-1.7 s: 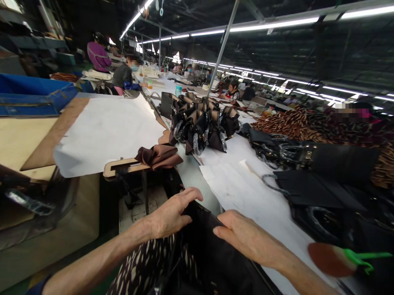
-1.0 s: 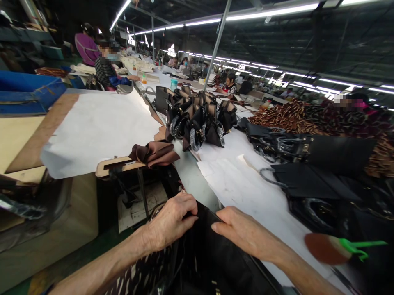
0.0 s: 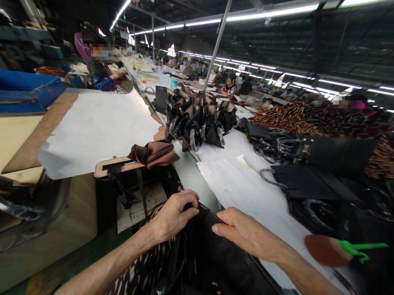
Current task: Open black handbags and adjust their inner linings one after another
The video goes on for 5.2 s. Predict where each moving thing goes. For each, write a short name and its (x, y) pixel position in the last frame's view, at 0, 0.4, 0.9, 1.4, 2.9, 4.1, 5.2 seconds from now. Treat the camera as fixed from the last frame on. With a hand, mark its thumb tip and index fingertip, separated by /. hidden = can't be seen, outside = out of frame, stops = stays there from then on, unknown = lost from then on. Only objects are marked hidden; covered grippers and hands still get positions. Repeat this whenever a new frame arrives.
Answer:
black handbag with plastic-wrapped handles: (208, 256) (208, 254) (210, 252) (210, 256) (207, 255) (211, 247) (188, 256)
left hand: (195, 210)/(196, 214) (196, 208)/(196, 211) (198, 207)/(196, 209) (201, 212)/(207, 193) (197, 209)/(204, 210) (192, 200)/(194, 192) (184, 225)/(183, 223)
right hand: (219, 230)/(231, 233) (220, 230)/(231, 234) (221, 231)/(232, 238) (223, 241)/(239, 240) (214, 214)/(219, 228) (213, 194)/(211, 200) (212, 220)/(220, 226)

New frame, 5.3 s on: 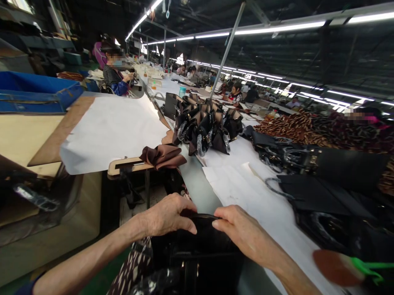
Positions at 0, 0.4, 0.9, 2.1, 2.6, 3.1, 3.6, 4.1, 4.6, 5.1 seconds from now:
black handbag with plastic-wrapped handles: (197, 258) (196, 263) (199, 263) (200, 272) (202, 276) (205, 268) (205, 270) (207, 272) stops
left hand: (196, 229)/(193, 227) (201, 229)/(201, 231) (203, 227)/(204, 229) (202, 237)/(207, 240) (206, 240)/(212, 240) (183, 241)/(192, 228) (189, 240)/(194, 235) (192, 237)/(193, 237) (195, 239)/(195, 240) (193, 256)/(198, 237)
right hand: (218, 225)/(227, 233) (218, 227)/(224, 237) (219, 229)/(229, 239) (220, 241)/(227, 248) (216, 238)/(228, 247) (219, 238)/(231, 245) (219, 239)/(231, 246) (220, 241)/(233, 249) (218, 244)/(231, 249) (211, 238)/(226, 245)

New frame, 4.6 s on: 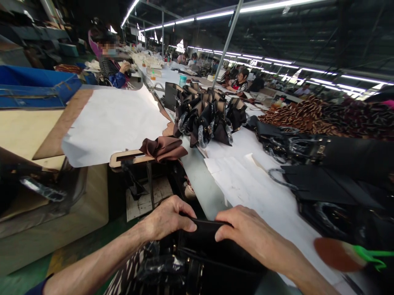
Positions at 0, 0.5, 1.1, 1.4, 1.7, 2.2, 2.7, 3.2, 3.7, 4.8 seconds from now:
black handbag with plastic-wrapped handles: (208, 261) (207, 259) (203, 257) (203, 259) (203, 258) (201, 258) (203, 261) (198, 256) stops
left hand: (195, 228)/(196, 229) (193, 244)/(199, 226) (184, 225)/(184, 227) (183, 225)/(184, 226) (186, 224)/(186, 227) (185, 229)/(190, 224) (190, 225)/(192, 228) (169, 206)/(167, 211) (174, 204)/(175, 209) (193, 221)/(190, 230)
right hand: (219, 233)/(232, 238) (212, 227)/(227, 234) (214, 229)/(227, 234) (214, 229)/(227, 234) (208, 227)/(220, 236) (198, 223)/(214, 228) (198, 224)/(214, 229) (201, 223)/(218, 225) (201, 223)/(216, 228) (211, 223)/(223, 230)

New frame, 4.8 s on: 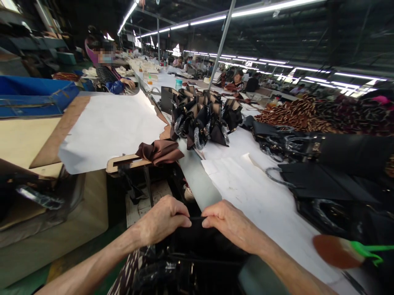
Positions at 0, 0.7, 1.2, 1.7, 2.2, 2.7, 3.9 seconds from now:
black handbag with plastic-wrapped handles: (196, 259) (186, 247) (171, 235) (172, 221) (175, 223) (170, 228) (175, 224)
left hand: (188, 223)/(186, 232) (184, 221)/(181, 223) (186, 203)/(183, 207) (176, 185)/(175, 192) (176, 187)/(172, 194) (182, 188)/(172, 196) (169, 181)/(163, 190)
right hand: (206, 224)/(218, 231) (208, 213)/(217, 222) (193, 204)/(195, 194) unknown

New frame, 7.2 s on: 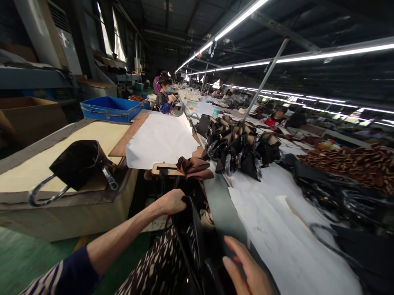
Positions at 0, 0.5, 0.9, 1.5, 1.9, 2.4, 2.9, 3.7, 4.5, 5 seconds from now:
black handbag with plastic-wrapped handles: (200, 246) (198, 234) (204, 235) (203, 254) (202, 255) (202, 260) (204, 263) (205, 265) (204, 264) (208, 268)
left hand: (180, 208)/(181, 212) (192, 197)/(187, 202) (197, 203)/(204, 199) (188, 218)/(199, 223) (200, 228)/(211, 221) (208, 227)/(206, 228) (210, 225)/(207, 224) (209, 227)/(205, 223) (209, 227)/(210, 231) (210, 228)/(211, 233)
right hand: (226, 260)/(222, 241) (217, 243)/(210, 219) (236, 234)/(241, 246) (236, 258)/(242, 277) (235, 261)/(237, 279) (238, 269)/(247, 290) (240, 260)/(263, 291) (243, 263)/outside (243, 264)/(246, 277) (242, 250)/(244, 270)

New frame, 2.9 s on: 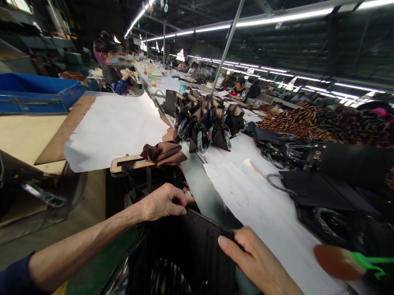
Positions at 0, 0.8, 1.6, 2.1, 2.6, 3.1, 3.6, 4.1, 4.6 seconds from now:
black handbag with plastic-wrapped handles: (185, 254) (185, 256) (184, 256) (188, 260) (192, 259) (193, 261) (192, 259) (200, 245) (194, 248)
left hand: (187, 213)/(184, 212) (187, 214)/(182, 212) (186, 215)/(188, 219) (187, 217)/(189, 220) (192, 220)/(194, 222) (194, 223)/(196, 224) (198, 223)/(197, 225) (174, 210)/(191, 201) (180, 216)/(195, 201)
right hand: (219, 237)/(240, 256) (222, 239)/(243, 259) (222, 240)/(225, 249) (220, 228)/(224, 245) (221, 228)/(219, 236) (215, 225)/(229, 238) (201, 220)/(203, 233) (220, 216)/(225, 234) (223, 220)/(228, 239)

